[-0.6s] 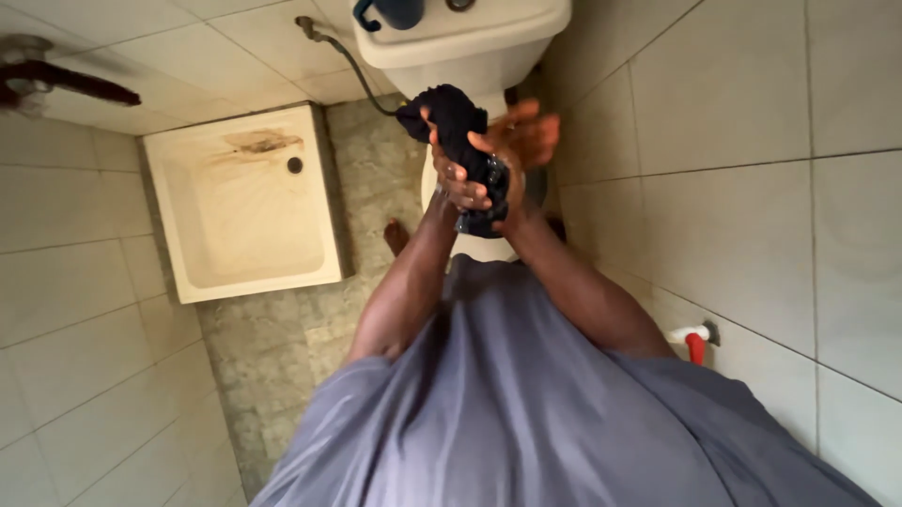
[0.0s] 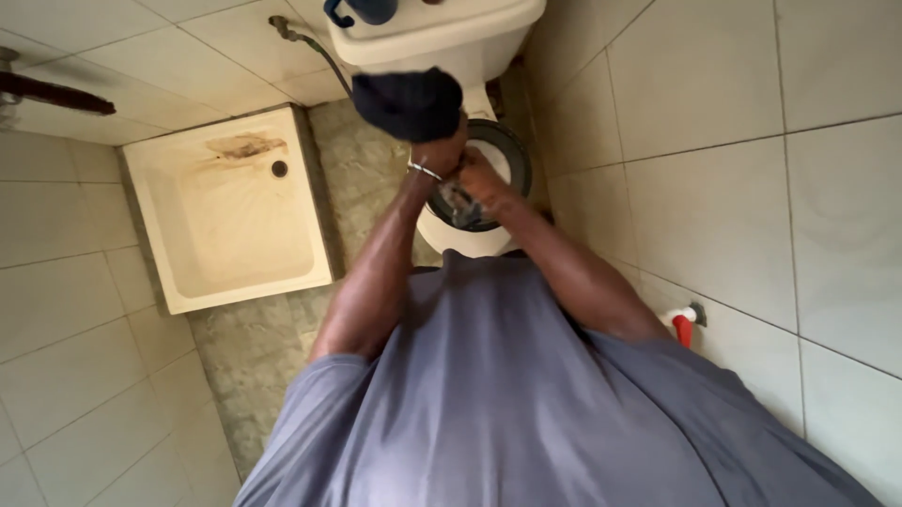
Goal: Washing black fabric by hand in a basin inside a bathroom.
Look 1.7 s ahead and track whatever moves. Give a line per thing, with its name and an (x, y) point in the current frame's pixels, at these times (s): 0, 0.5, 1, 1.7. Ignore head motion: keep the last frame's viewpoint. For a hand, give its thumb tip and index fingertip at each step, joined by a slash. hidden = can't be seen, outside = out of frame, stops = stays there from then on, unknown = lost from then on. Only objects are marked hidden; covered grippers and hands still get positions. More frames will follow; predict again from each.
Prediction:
black fabric: (417, 115) (416, 102) (448, 105) (432, 75)
left hand: (473, 102)/(475, 126) (440, 97)/(452, 127) (380, 103)/(412, 130) (497, 139)/(484, 153)
right hand: (444, 163)/(439, 160) (435, 161)/(437, 156) (442, 160)/(438, 166) (446, 194)/(458, 209)

